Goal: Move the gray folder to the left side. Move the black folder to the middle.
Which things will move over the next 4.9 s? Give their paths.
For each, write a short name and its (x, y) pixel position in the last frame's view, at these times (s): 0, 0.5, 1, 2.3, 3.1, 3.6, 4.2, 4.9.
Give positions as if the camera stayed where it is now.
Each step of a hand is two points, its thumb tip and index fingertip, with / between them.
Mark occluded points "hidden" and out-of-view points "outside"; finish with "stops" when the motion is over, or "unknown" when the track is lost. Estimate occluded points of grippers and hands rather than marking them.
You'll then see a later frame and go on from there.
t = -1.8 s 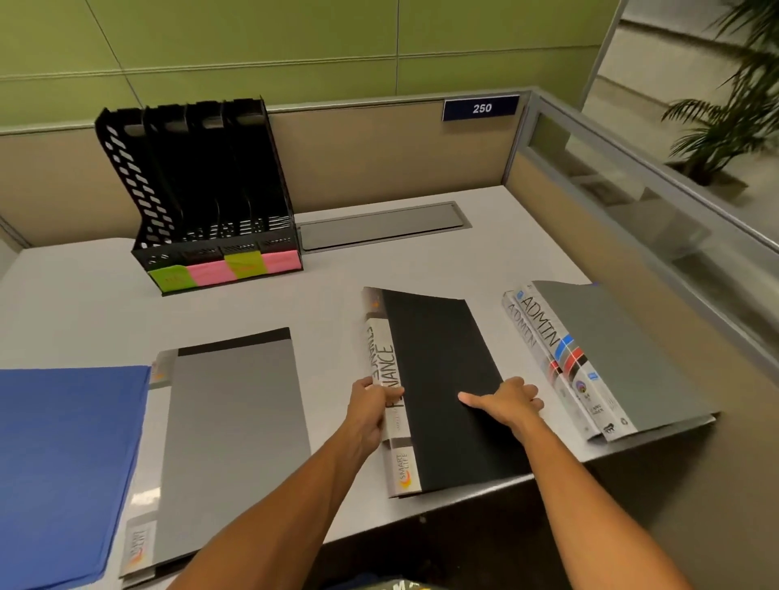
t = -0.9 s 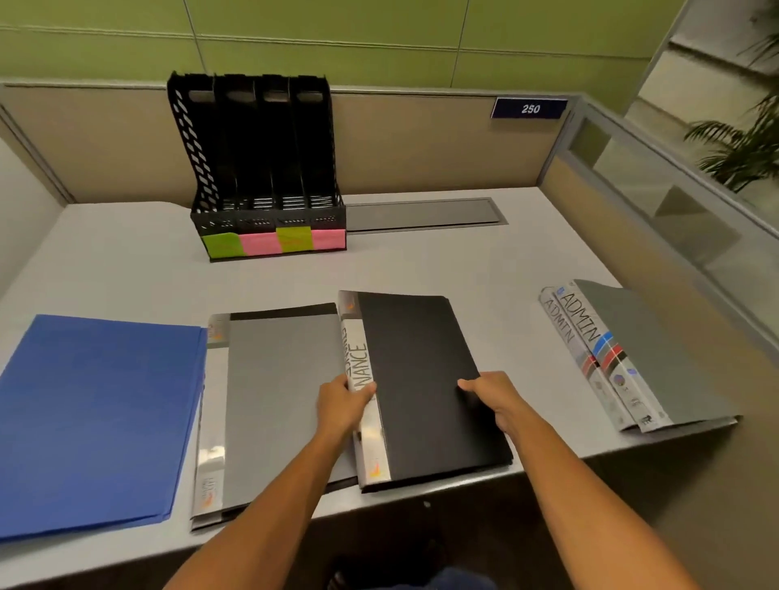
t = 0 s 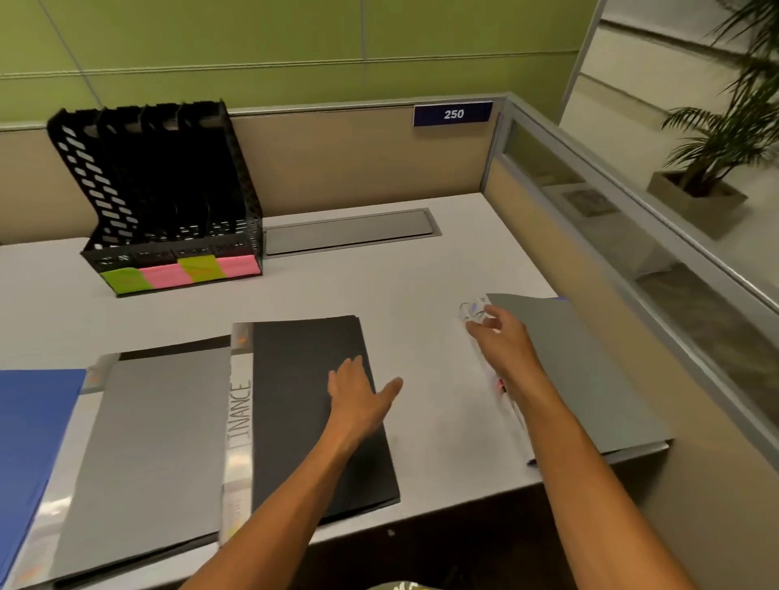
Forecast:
pair of ADMIN binders with gray top cover: (570, 375) (551, 379) (541, 381) (437, 381) (441, 378) (442, 350) stops
left hand: (399, 377)/(362, 357) (534, 363)/(489, 358) (539, 368)/(509, 373) (414, 370)/(399, 379) (411, 364)/(387, 377) (367, 376)/(325, 364) (181, 444)/(132, 429) outside
right hand: (470, 324)/(484, 308) (575, 358)/(590, 356) (580, 376)/(612, 374) (490, 383)/(497, 370) (491, 369)/(503, 346) (392, 357)/(398, 328) (208, 448)/(225, 374) outside/(4, 455)

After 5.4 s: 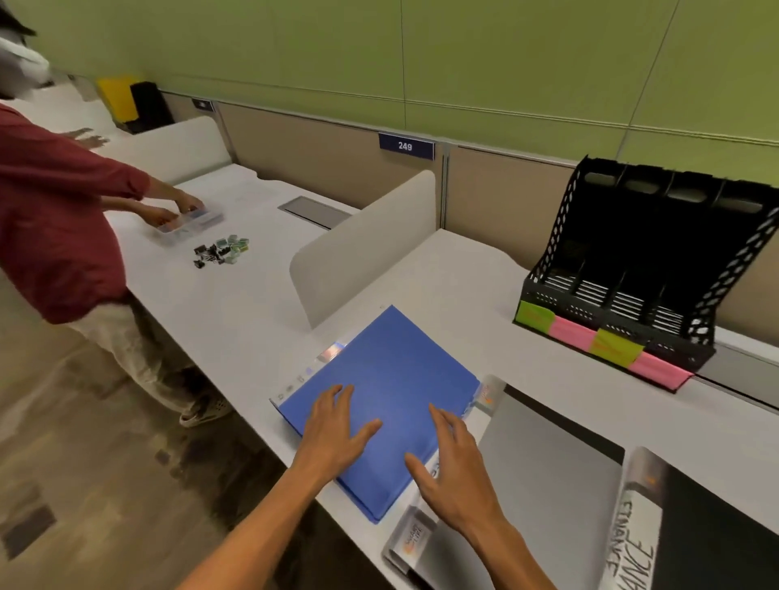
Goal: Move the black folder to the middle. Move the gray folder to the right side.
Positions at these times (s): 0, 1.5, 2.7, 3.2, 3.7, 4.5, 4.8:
blue HR binder: (380, 408) (364, 385) (562, 335) (602, 214) (573, 163) (581, 174) (571, 179)
left hand: (379, 417)/(349, 383) (341, 359)/(342, 356) (502, 431)/(508, 346) (519, 299)/(510, 249) (543, 297)/(542, 288) (540, 293)/(542, 280) (541, 292)/(541, 271)
right hand: (407, 450)/(432, 401) (363, 427)/(413, 396) (506, 334)/(536, 348) (574, 246)/(598, 245) (570, 176)/(600, 148) (553, 222)/(574, 222) (549, 223)/(573, 221)

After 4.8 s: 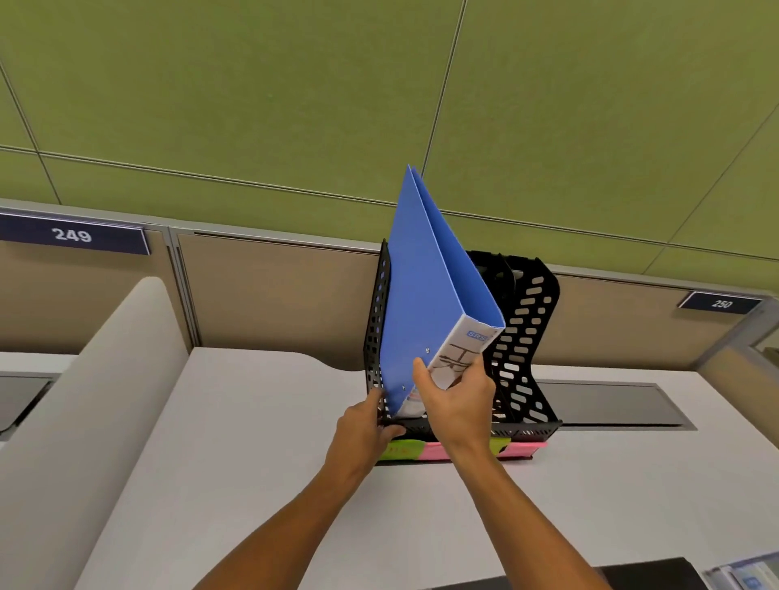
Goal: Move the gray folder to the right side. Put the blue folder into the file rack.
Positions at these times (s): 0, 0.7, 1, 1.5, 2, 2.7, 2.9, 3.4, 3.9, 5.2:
blue HR binder: (432, 304) (409, 335) (408, 333) (408, 335) (409, 332) (403, 334) stops
left hand: (408, 427)/(391, 394) (399, 430)/(392, 403) (397, 427)/(386, 401) (393, 423)/(381, 394) (394, 433)/(380, 392) outside outside outside outside unknown
right hand: (417, 361)/(440, 349) (391, 387)/(409, 371) (387, 397)/(410, 371) (388, 397)/(408, 375) (400, 415)/(416, 375) outside/(412, 567) outside outside outside outside

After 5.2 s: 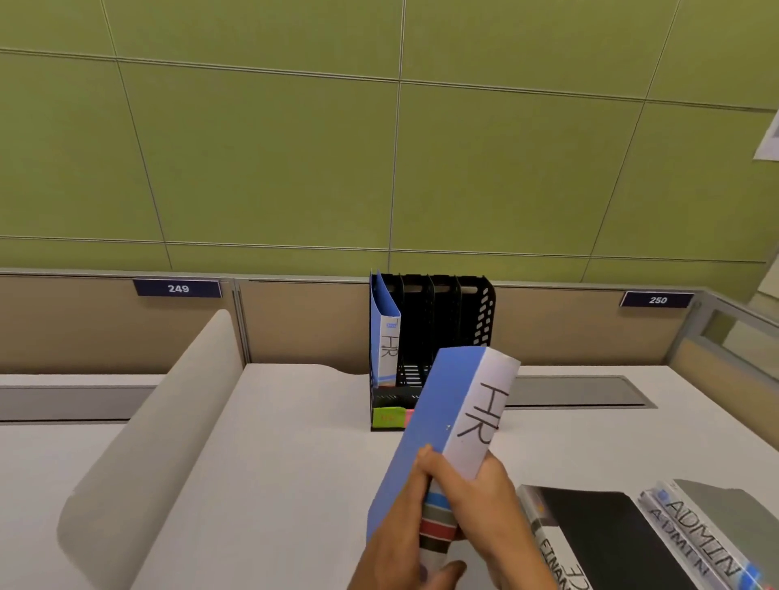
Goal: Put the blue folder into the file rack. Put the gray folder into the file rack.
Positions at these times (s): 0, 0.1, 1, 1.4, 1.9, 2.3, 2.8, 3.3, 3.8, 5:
blue HR binder: (448, 438) (464, 432) (429, 313) (412, 303) (416, 289) (422, 299) (404, 315) (397, 309) (403, 326) (403, 326)
right hand: (417, 451)/(431, 451) (437, 443)/(454, 433) (427, 309)/(433, 283) (408, 304)/(420, 281) (403, 321)/(426, 303) (409, 325)/(439, 314) (391, 353)/(405, 327) (370, 315)/(391, 290) (407, 327)/(418, 296) outside/(541, 522)

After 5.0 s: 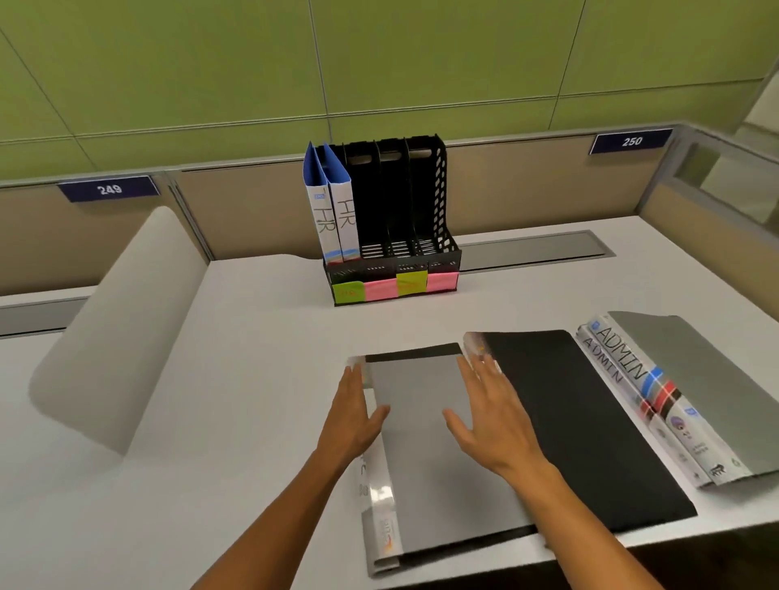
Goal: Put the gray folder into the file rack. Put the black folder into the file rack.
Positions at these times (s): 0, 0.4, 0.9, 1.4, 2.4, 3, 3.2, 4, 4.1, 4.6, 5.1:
light gray SPORTS folder: (438, 453) (438, 453) (438, 453) (428, 441) (397, 318) (410, 248) (420, 249) (395, 179) (389, 173) (374, 168) (375, 167)
left hand: (389, 401)/(356, 363) (406, 452)/(361, 406) (403, 452)/(367, 421) (391, 424)/(379, 406) (357, 312)/(349, 296) (401, 286)/(402, 254) (411, 277)/(400, 238) (356, 248)/(309, 231) (356, 256)/(326, 240) (349, 260)/(331, 238) (350, 260)/(331, 238)
right hand: (444, 406)/(462, 351) (452, 447)/(483, 398) (437, 464)/(471, 422) (432, 442)/(462, 411) (381, 310)/(414, 268) (367, 254)/(378, 242) (390, 236)/(392, 242) (378, 179)/(368, 166) (375, 175)/(364, 159) (358, 183)/(355, 183) (358, 188)/(362, 183)

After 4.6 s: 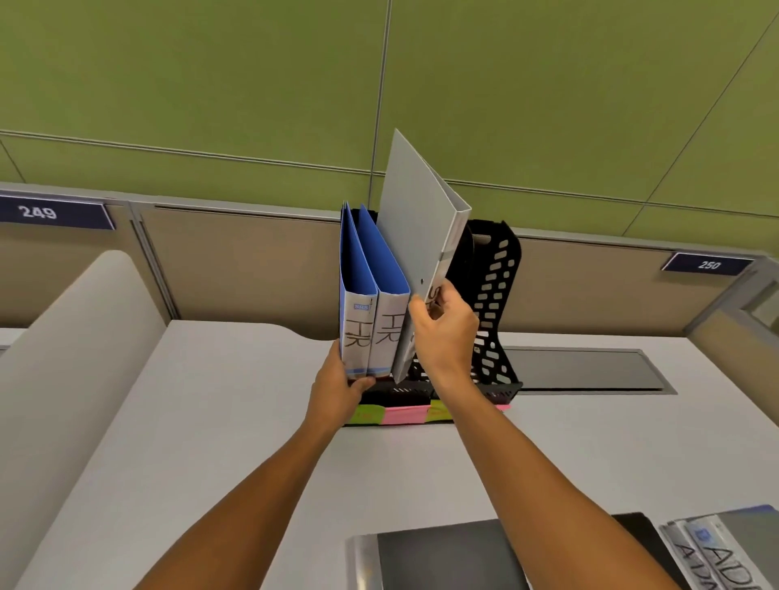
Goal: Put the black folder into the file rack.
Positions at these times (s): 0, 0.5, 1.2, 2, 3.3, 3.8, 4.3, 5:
light gray SPORTS folder: (420, 249) (421, 247) (467, 242) (468, 236) (406, 299) (413, 294) stops
left hand: (373, 378)/(350, 338) (374, 378)/(350, 339) (372, 377)/(351, 339) (372, 377)/(351, 340) (372, 395)/(355, 355) (392, 492)/(354, 446) outside outside
right hand: (419, 295)/(415, 295) (415, 298)/(419, 288) (463, 318)/(466, 316) (463, 295)/(468, 288) (406, 390)/(406, 339) (453, 487)/(453, 437) outside outside

